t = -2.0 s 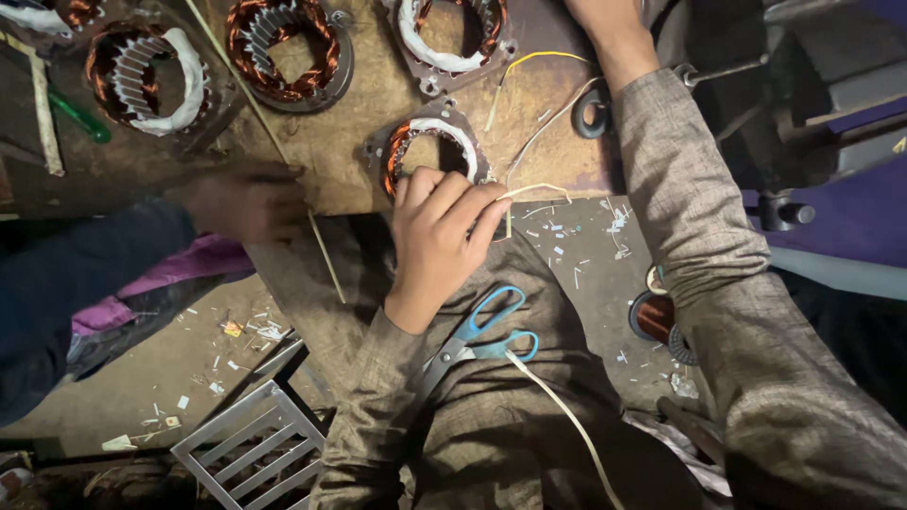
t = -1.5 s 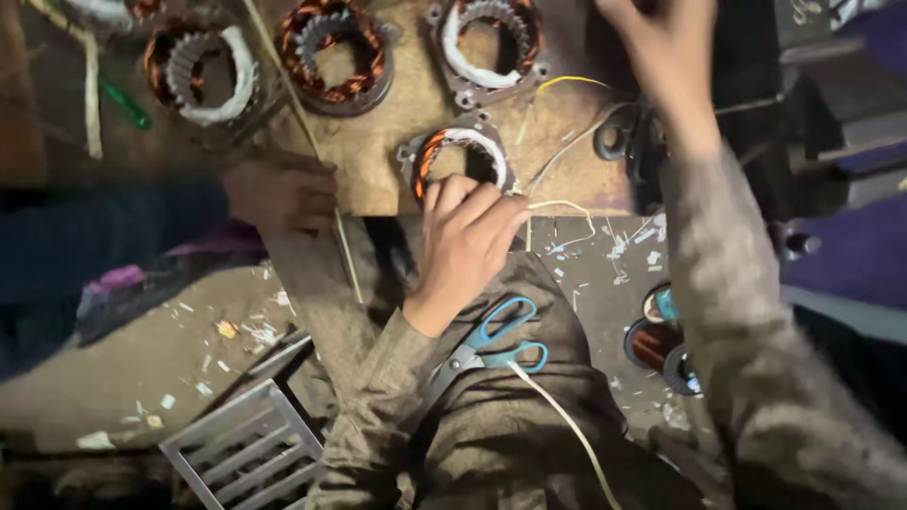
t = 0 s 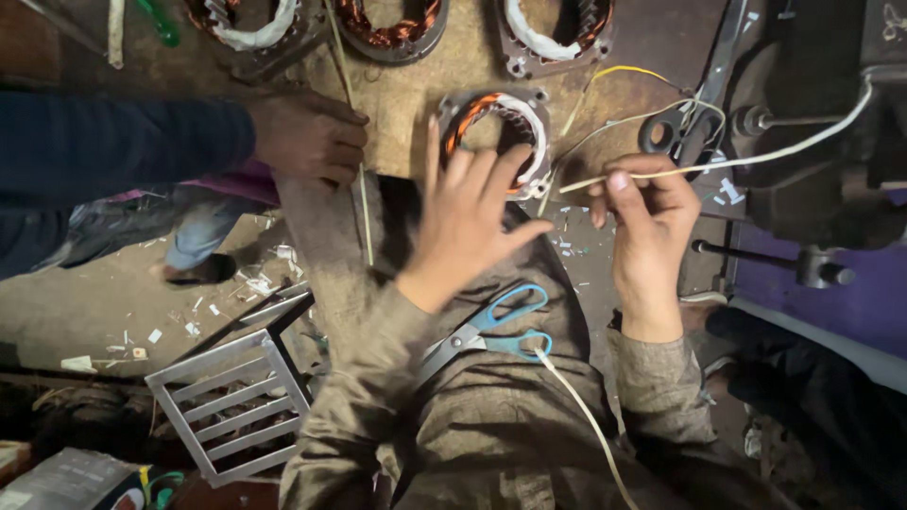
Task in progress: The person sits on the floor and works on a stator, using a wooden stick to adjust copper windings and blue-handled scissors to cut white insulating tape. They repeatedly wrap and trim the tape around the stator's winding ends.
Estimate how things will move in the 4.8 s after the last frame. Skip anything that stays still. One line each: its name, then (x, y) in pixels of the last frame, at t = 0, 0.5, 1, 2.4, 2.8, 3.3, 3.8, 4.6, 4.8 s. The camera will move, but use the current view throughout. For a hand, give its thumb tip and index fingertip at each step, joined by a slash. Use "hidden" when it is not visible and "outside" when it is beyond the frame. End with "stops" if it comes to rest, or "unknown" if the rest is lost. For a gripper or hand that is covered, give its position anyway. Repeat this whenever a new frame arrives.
copper-wound stator with partial white tape: (495, 144) (486, 127) stops
bunch of white and yellow lead wires: (666, 153) (638, 145) (622, 110) (643, 123) (650, 135) (648, 120) (633, 84) (649, 90) (647, 91)
left hand: (550, 227)/(524, 143) (480, 222)/(447, 178) (513, 185)/(503, 169) (555, 179)/(558, 164) (579, 118)/(569, 53) (577, 113)/(575, 78) (546, 120)/(539, 97) (559, 147)/(556, 126) (556, 149)/(552, 131)
right hand: (612, 176)/(610, 172) (599, 182)/(595, 182) (550, 187)/(536, 183) (567, 174)/(572, 156) (575, 166)/(579, 158) (572, 156)/(586, 145) (569, 143)/(563, 121) (576, 139)/(575, 127) (575, 139)/(575, 126)

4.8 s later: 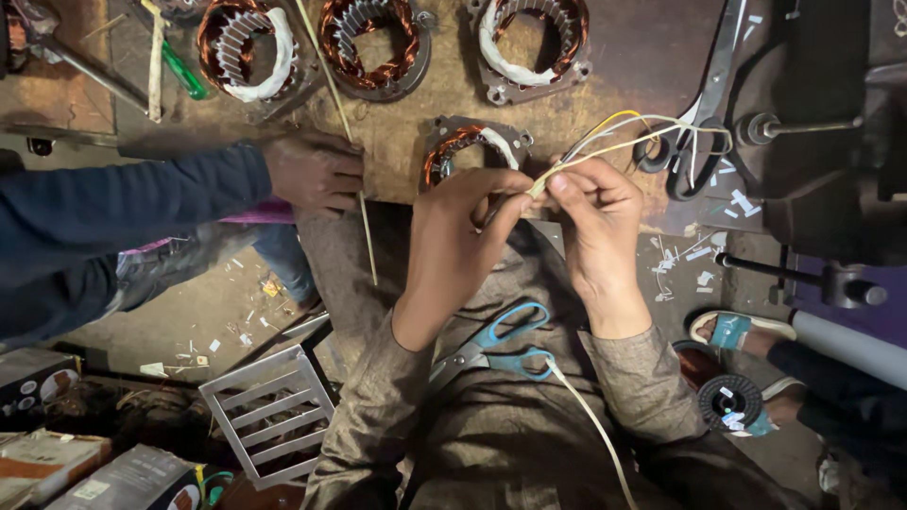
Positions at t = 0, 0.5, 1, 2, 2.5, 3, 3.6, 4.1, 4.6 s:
bunch of white and yellow lead wires: (621, 135) (618, 134) (615, 134) (597, 125) (597, 126) (594, 125) (591, 129) (581, 134) (581, 145)
left hand: (527, 196)/(523, 180) (531, 198)/(526, 182) (533, 193)/(525, 176) (509, 221)/(504, 206) (504, 205)/(494, 197) (514, 217)/(491, 188) (503, 213)/(495, 206) (493, 210)/(487, 201) (510, 215)/(489, 204)
right hand: (556, 181)/(556, 168) (555, 184)/(559, 176) (551, 182)/(557, 176) (540, 174)/(551, 162) (537, 167)/(543, 157) (540, 164)/(544, 156) (537, 165)/(542, 157) (525, 179)/(530, 175) (516, 181)/(532, 179)

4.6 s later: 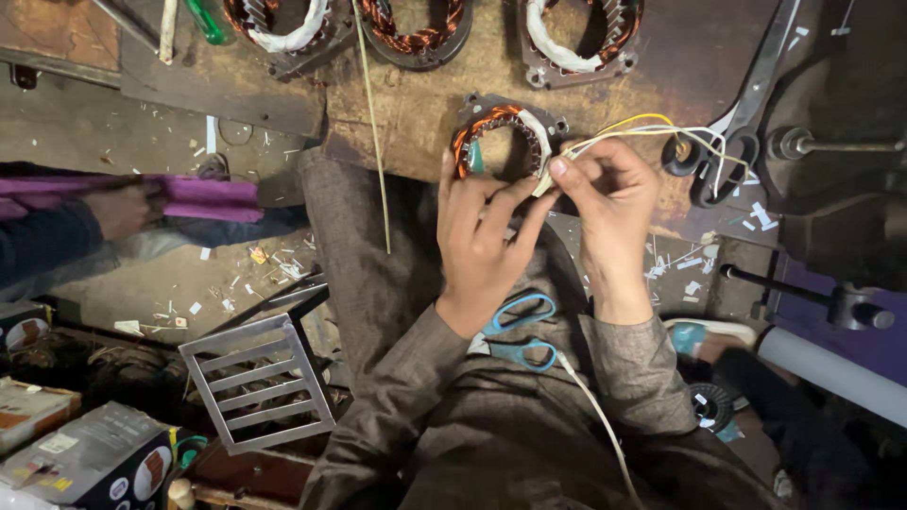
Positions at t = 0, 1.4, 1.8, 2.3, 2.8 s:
copper-wound stator with partial white tape: (502, 150) (506, 159) (503, 167) (506, 164) (492, 170)
bunch of white and yellow lead wires: (632, 129) (637, 121) (630, 131) (641, 159) (623, 157)
left hand: (548, 195)/(529, 180) (444, 175)/(453, 152) (554, 197)/(542, 179) (529, 222)/(523, 208) (518, 226)/(521, 214)
right hand: (554, 161)/(571, 161) (554, 159)/(566, 158) (554, 163)/(568, 164) (547, 194)/(562, 199) (542, 192)/(555, 200)

